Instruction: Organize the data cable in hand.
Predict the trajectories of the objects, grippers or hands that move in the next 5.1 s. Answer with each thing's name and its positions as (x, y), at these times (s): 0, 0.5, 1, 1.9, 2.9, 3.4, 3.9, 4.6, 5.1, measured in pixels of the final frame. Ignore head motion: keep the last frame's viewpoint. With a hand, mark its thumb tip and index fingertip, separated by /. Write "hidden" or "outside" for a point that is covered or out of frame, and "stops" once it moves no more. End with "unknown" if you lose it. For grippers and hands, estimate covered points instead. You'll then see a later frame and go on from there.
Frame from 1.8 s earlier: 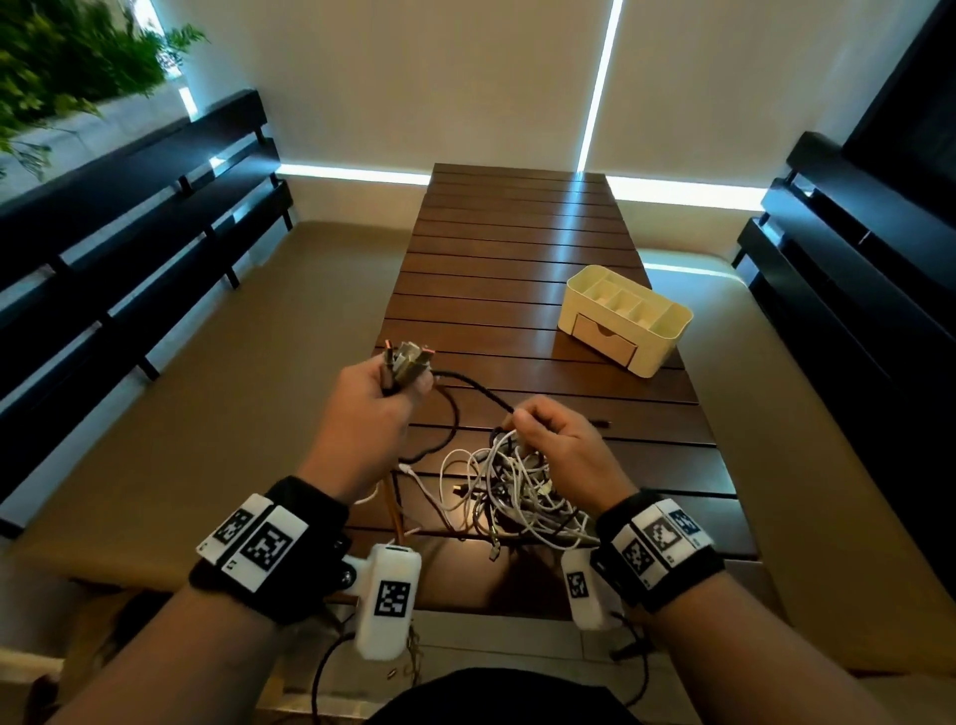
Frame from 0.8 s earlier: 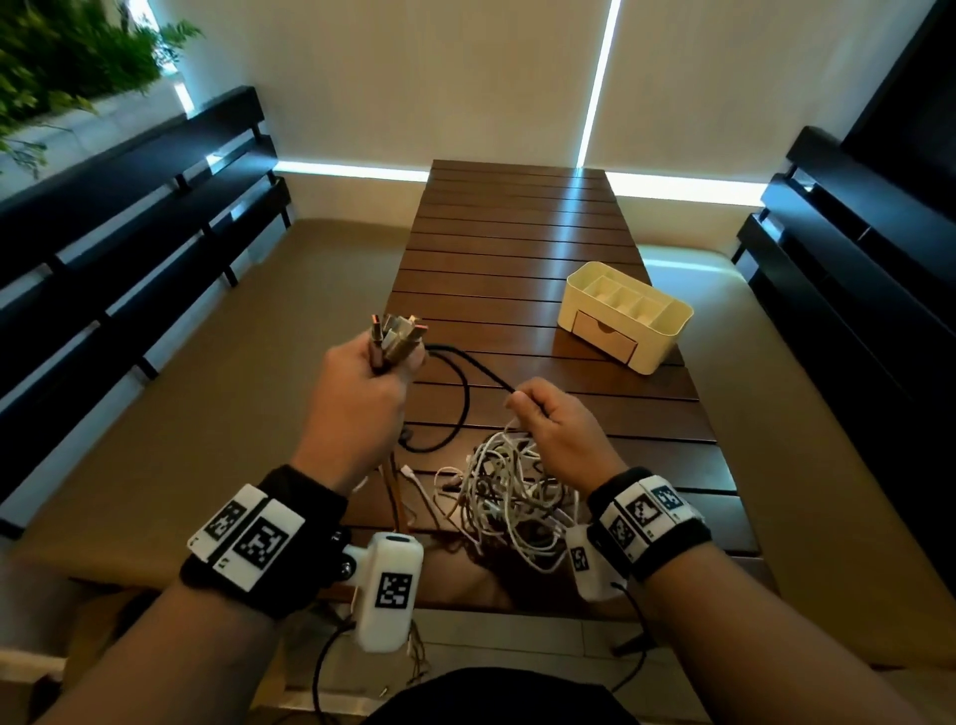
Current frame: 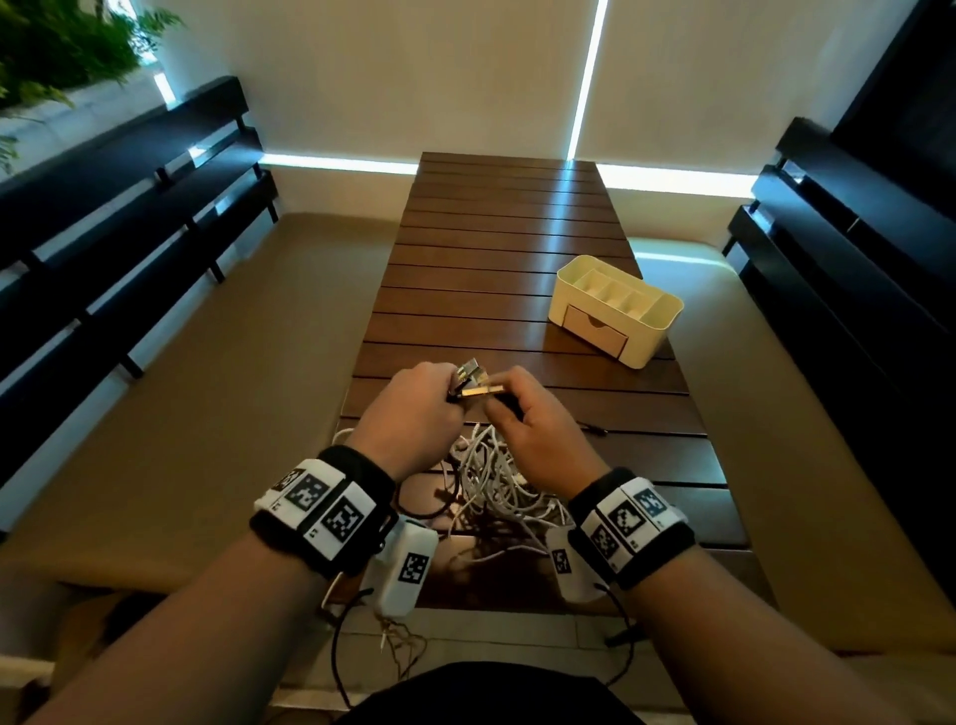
bundle of data cables: (466, 384) (399, 374) (436, 370) (406, 363) (346, 362) (374, 388) (322, 318) (404, 402) (352, 341)
thick black cable: (500, 398) (485, 336) (477, 388) (482, 315) (415, 475) (431, 554) (428, 494) (435, 539) (434, 512)
left hand: (459, 397)/(464, 414) (413, 380)/(410, 403) (449, 378)/(457, 385) (426, 367)/(416, 391) (349, 372)/(387, 363) (388, 389)/(419, 400) (327, 328)/(381, 347) (411, 408)/(445, 419) (354, 353)/(395, 366)
right hand: (484, 401)/(475, 393) (509, 391)/(508, 398) (491, 391)/(481, 380) (500, 390)/(504, 383) (502, 493)/(482, 466) (451, 550)/(443, 487) (418, 535)/(424, 525) (397, 570)/(394, 524) (477, 610)/(488, 574)

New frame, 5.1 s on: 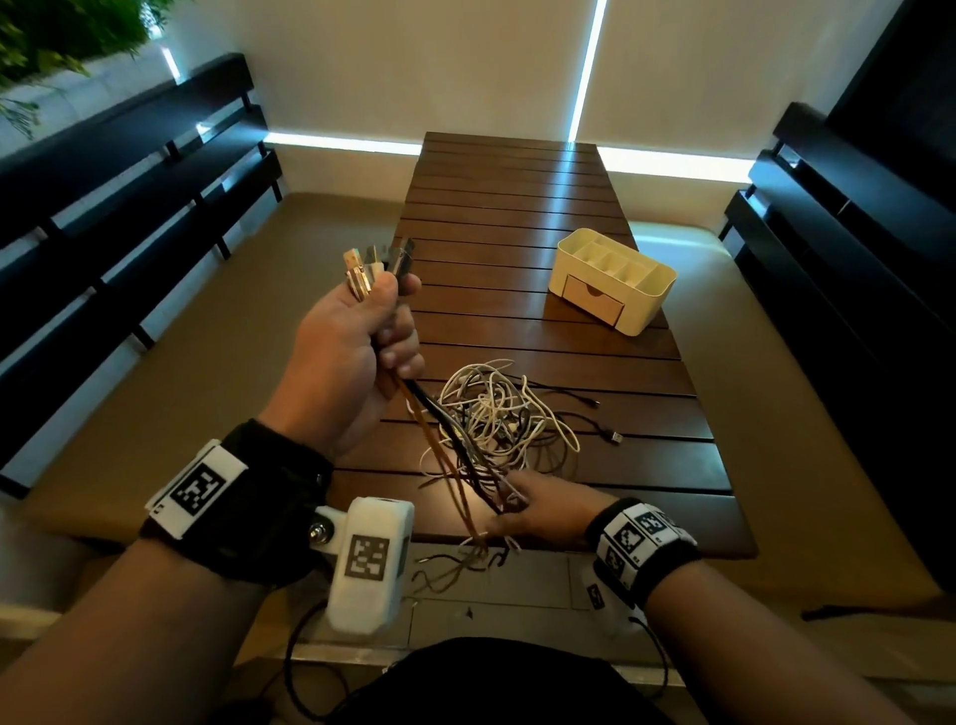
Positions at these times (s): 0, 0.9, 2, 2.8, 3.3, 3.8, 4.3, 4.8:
bundle of data cables: (376, 278) (364, 286) (403, 321) (489, 366) (477, 320) (477, 317) (484, 312) (492, 320)
thick black cable: (448, 433) (427, 455) (452, 473) (483, 467) (487, 436) (487, 432) hidden hidden
gray braided cable: (586, 423) (586, 423) (586, 423) (580, 418) (578, 416) (588, 392) (599, 325) (518, 334)
left hand: (385, 275)/(420, 288) (374, 284)/(401, 296) (418, 329)/(440, 337) (498, 375)/(502, 385) (493, 326)/(497, 336) (488, 323)/(494, 334) (495, 319)/(505, 327) (501, 328)/(513, 328)
right hand: (483, 530)/(493, 506) (577, 590)/(592, 601) (479, 535)/(470, 485) (495, 379)/(492, 320) (600, 434)/(608, 426) (618, 387)/(624, 379) (613, 277)/(640, 259) (520, 339)/(530, 328)

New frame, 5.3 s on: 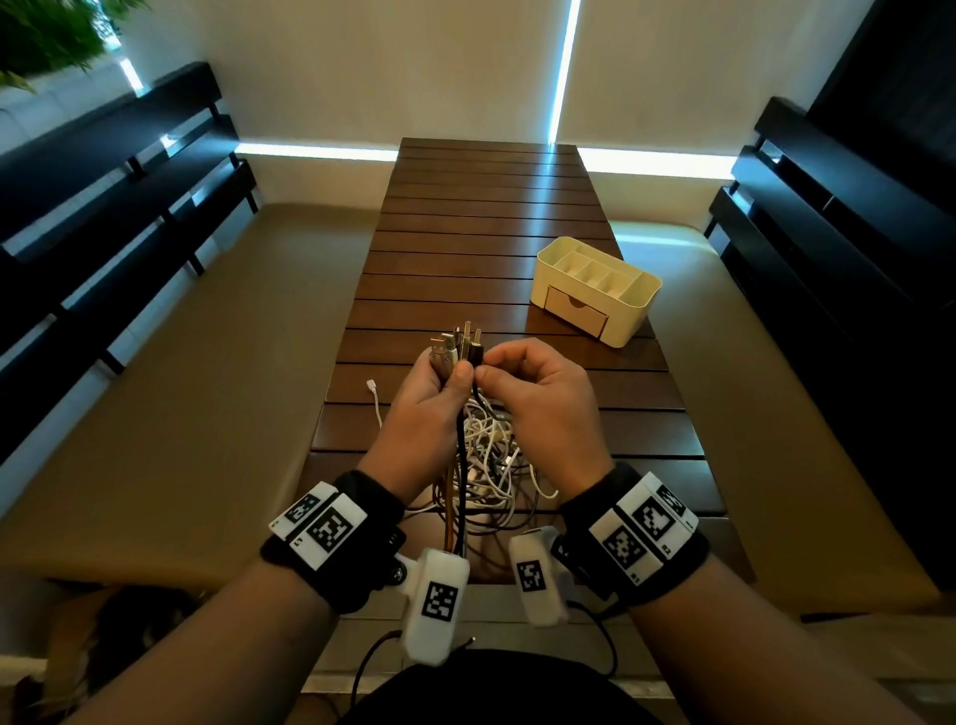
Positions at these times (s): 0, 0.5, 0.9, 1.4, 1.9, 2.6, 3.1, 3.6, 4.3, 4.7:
bundle of data cables: (454, 356) (457, 362) (456, 370) (411, 328) (412, 355) (369, 345) (415, 369) (367, 342) (422, 373) (370, 335)
gray braided cable: (478, 371) (481, 369) (475, 381) (448, 419) (476, 358) (453, 317) (466, 384) (460, 369) (457, 365) (445, 371)
left hand: (464, 365)/(478, 367) (470, 367)/(480, 371) (474, 375)/(483, 385) (433, 319)/(439, 339) (455, 374)/(443, 364) (410, 359)/(397, 360) (459, 388)/(446, 369) (417, 345)/(397, 363) (463, 382)/(427, 398) (414, 330)/(390, 369)
right hand: (481, 369)/(482, 362) (498, 354)/(487, 324) (492, 363)/(459, 325) (456, 437)/(446, 422) (497, 353)/(492, 360) (519, 355)/(514, 369) (470, 385)/(471, 391) (498, 387)/(491, 407) (471, 366)/(467, 371) (467, 399)/(463, 421)

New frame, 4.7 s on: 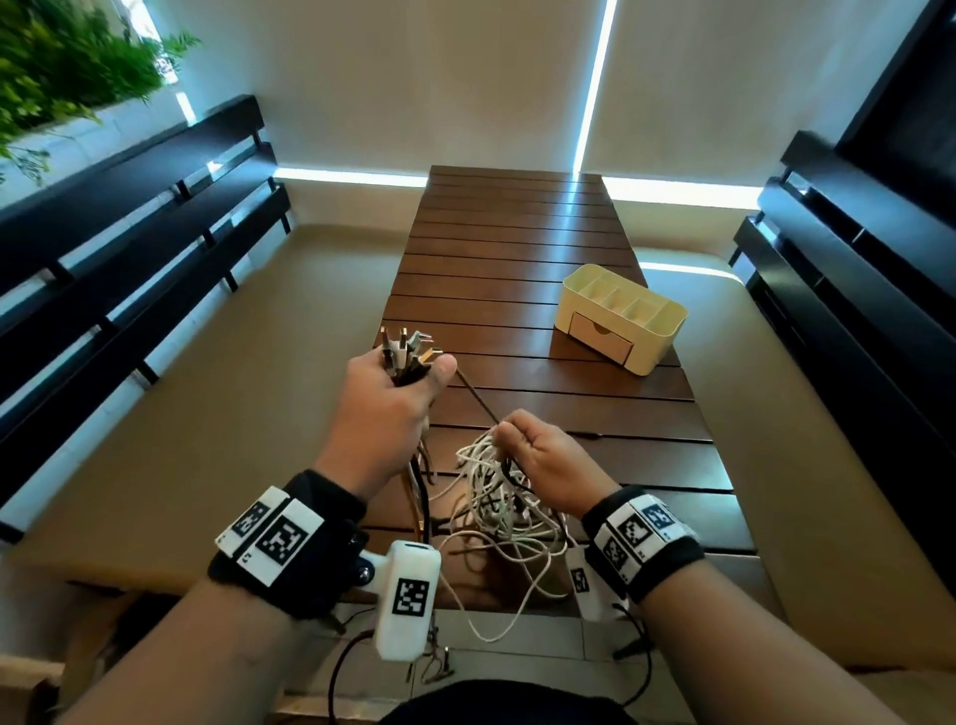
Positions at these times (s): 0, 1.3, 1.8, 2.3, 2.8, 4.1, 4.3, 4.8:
bundle of data cables: (408, 360) (406, 378) (398, 336) (447, 371) (384, 352) (317, 381) (341, 393) (328, 406)
gray braided cable: (478, 398) (476, 370) (472, 366) (475, 361) (468, 359) (383, 590) (405, 621) hidden
left hand: (449, 357)/(425, 393) (431, 383)/(422, 396) (442, 329)/(425, 367) (478, 378)/(461, 390) (414, 353)/(402, 369) (359, 379)/(362, 392) (390, 392)/(388, 405) (357, 409)/(365, 409)
right hand: (496, 424)/(491, 447) (511, 386)/(508, 397) (500, 395)/(490, 414) (486, 359)/(481, 368) (515, 404)/(508, 416) (413, 573)/(427, 492) (348, 581)/(338, 483) (378, 555)/(381, 559)

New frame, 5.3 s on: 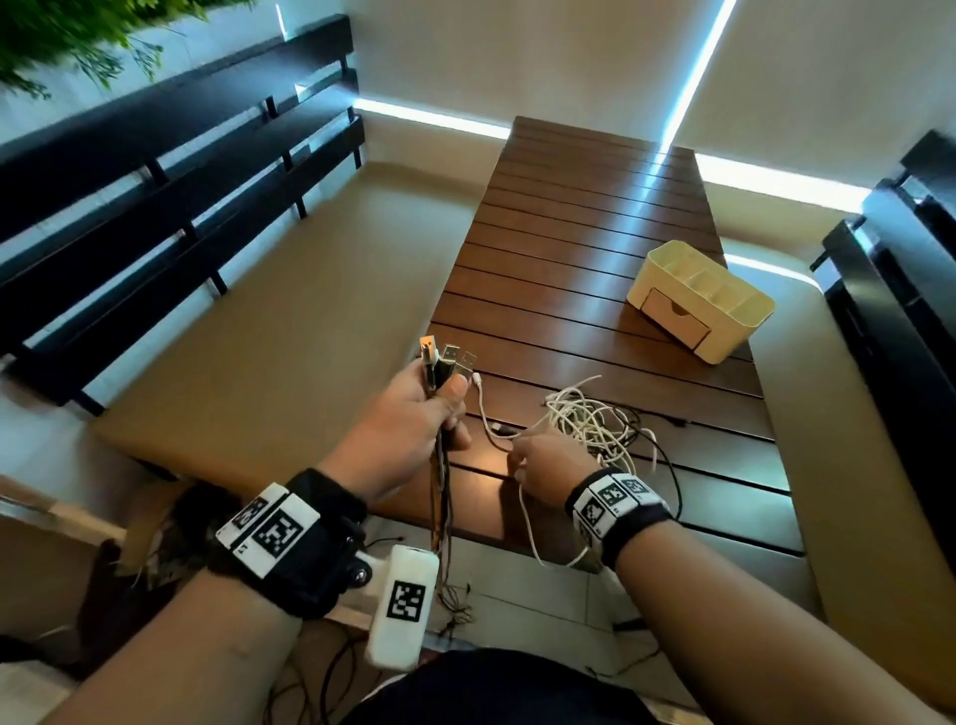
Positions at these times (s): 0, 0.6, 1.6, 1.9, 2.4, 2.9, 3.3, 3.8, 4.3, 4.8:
bundle of data cables: (441, 371) (446, 345) (455, 344) (458, 346) (487, 329) (493, 323) (513, 312) (531, 312) (534, 309) (533, 261)
tangle of white cables: (593, 429) (593, 429) (593, 429) (588, 440) (583, 400) (608, 454) (606, 436) (588, 442) (588, 442) (564, 457)
thin black cable: (657, 441) (657, 441) (549, 415) (569, 363) (616, 325) (609, 356) (623, 335) (584, 325) (575, 322) (573, 349)
left hand: (462, 375)/(470, 386) (465, 353)/(468, 361) (474, 351)/(473, 363) (477, 351)/(481, 362) (505, 337)/(512, 343) (511, 334)/(526, 329) (532, 322)/(543, 320) (551, 322)/(562, 309) (549, 317)/(552, 309) (550, 268)/(559, 271)
right hand: (519, 465)/(515, 462) (541, 408)/(540, 408) (566, 426)/(563, 419) (569, 378)/(569, 374) (620, 313)/(618, 310) (607, 331)/(609, 336) (619, 308)/(626, 314) (568, 345)/(563, 340) (547, 343)/(541, 345) (551, 386)/(545, 392)

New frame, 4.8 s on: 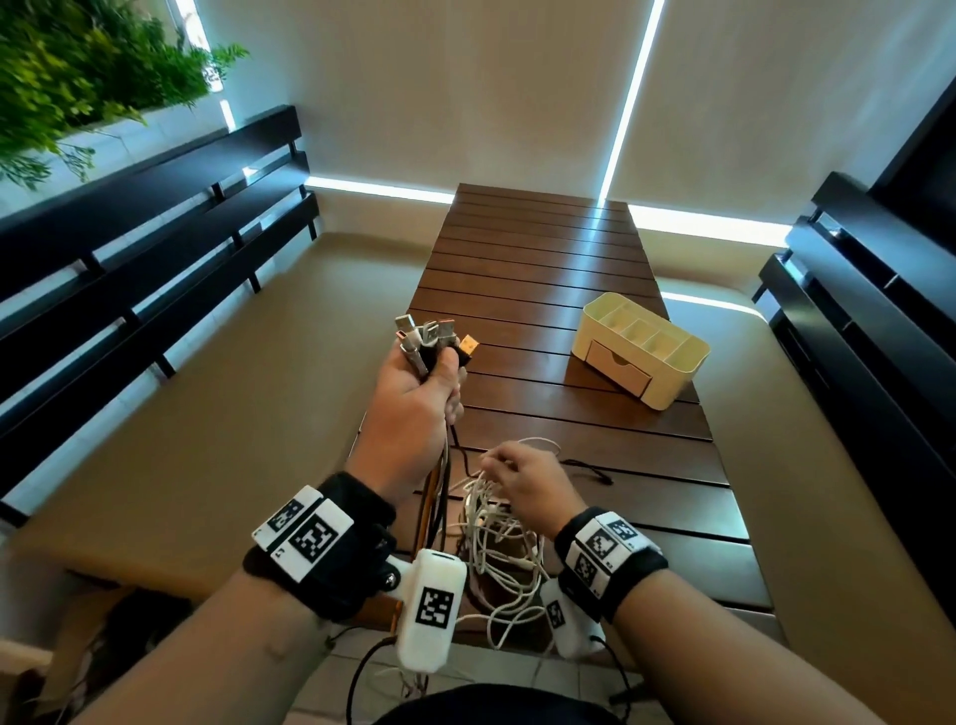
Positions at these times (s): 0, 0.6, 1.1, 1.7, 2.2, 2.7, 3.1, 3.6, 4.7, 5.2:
bundle of data cables: (430, 347) (396, 344) (404, 361) (402, 393) (432, 387) (355, 392) (435, 394) (426, 389) (377, 372) (464, 383)
tangle of white cables: (500, 538) (497, 488) (505, 517) (505, 517) (505, 517) (505, 517) (503, 515) (494, 525) (525, 460) (507, 476)
thin black cable: (459, 445) (448, 435) (444, 458) (445, 445) (471, 419) (454, 379) (459, 360) (466, 362) (474, 371) (492, 395)
left hand: (450, 351)/(457, 354) (428, 338)/(434, 353) (450, 367)/(438, 367) (436, 415)/(430, 408) (473, 408)/(459, 423) (391, 399)/(385, 406) (467, 407)/(458, 412) (474, 410)/(452, 403) (415, 379)/(410, 386) (498, 394)/(459, 412)
right hand: (485, 458)/(481, 465) (542, 484)/(517, 424) (439, 465)/(433, 458) (475, 432)/(473, 443) (472, 431)/(462, 457) (532, 349)/(524, 375) (472, 372)/(470, 393) (493, 386)/(489, 398) (533, 359)/(529, 374) (492, 393)/(497, 404)

